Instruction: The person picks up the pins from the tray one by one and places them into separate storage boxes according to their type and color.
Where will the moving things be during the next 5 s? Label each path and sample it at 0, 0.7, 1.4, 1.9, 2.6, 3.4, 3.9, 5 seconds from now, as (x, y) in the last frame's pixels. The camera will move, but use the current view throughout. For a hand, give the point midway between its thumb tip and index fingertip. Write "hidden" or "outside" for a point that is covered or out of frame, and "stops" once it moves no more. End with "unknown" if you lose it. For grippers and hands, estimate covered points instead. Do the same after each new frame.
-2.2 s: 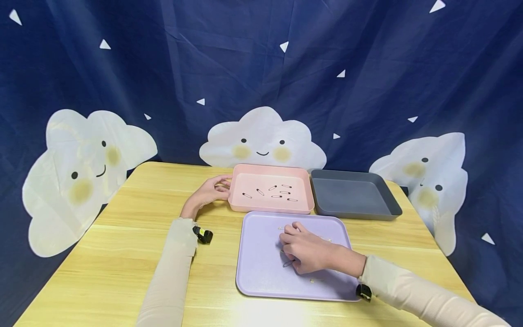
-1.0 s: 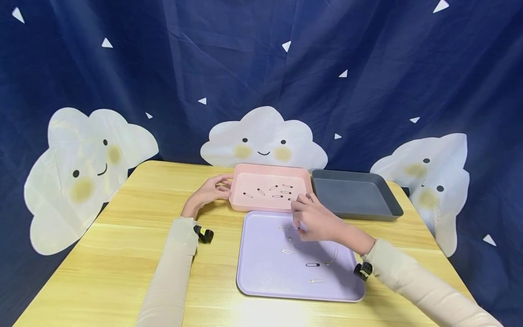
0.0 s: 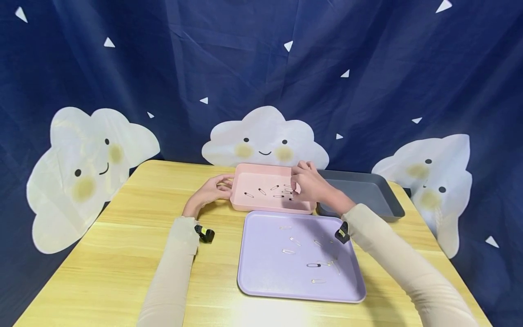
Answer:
black safety pin: (290, 194) (280, 197) (272, 200) stops
right hand: (295, 194) (285, 195) (277, 198) (275, 199) (279, 197) (294, 207) (305, 228) (315, 264)

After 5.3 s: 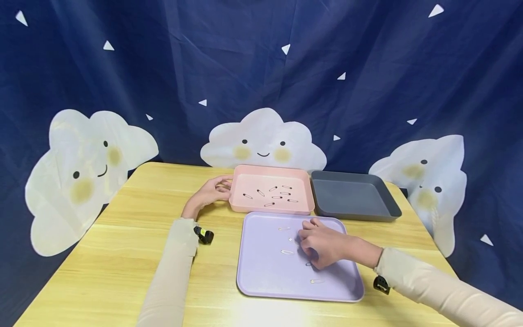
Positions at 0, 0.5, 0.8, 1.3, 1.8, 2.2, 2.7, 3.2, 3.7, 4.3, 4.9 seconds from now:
black safety pin: (311, 265) (310, 263) (307, 259) (307, 259) (307, 259) (306, 258) (305, 257) (309, 235) (309, 213) (304, 191) (303, 185)
right hand: (314, 262) (316, 261) (314, 258) (314, 258) (314, 258) (314, 257) (313, 256) (310, 236) (309, 216) (304, 193) (305, 186)

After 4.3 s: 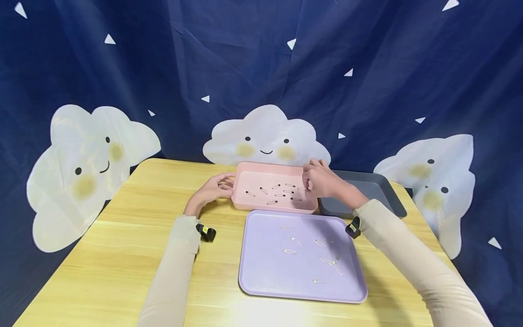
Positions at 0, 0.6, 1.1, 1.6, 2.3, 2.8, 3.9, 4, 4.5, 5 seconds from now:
right hand: (308, 192) (308, 185) (307, 187) (304, 189) (305, 190) (304, 189) (312, 187) (314, 185) (342, 176) (389, 178)

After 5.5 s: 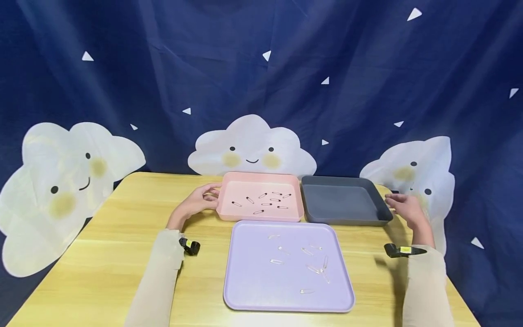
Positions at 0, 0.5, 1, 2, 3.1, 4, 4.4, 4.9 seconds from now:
left hand: (217, 195) (213, 194) (212, 185) (267, 234) (270, 237) (267, 241) stops
right hand: (386, 197) (376, 204) stops

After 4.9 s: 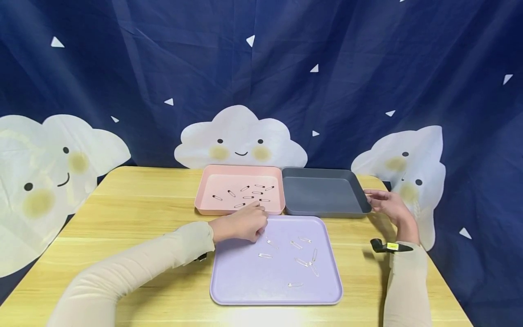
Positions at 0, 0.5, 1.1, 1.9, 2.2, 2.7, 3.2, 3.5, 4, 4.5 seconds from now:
gold safety pin: (261, 233) (262, 233) (263, 233) (277, 201) (287, 190) (304, 183) (305, 182) (303, 183) (300, 186) (295, 190)
left hand: (255, 237) (255, 236) (256, 236) (269, 199) (277, 190) (294, 185) stops

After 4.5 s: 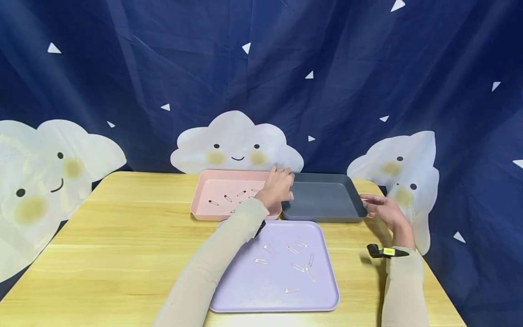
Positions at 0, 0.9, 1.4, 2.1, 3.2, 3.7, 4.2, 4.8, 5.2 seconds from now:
left hand: (290, 192) (287, 192) (280, 201) (266, 233) (263, 250) stops

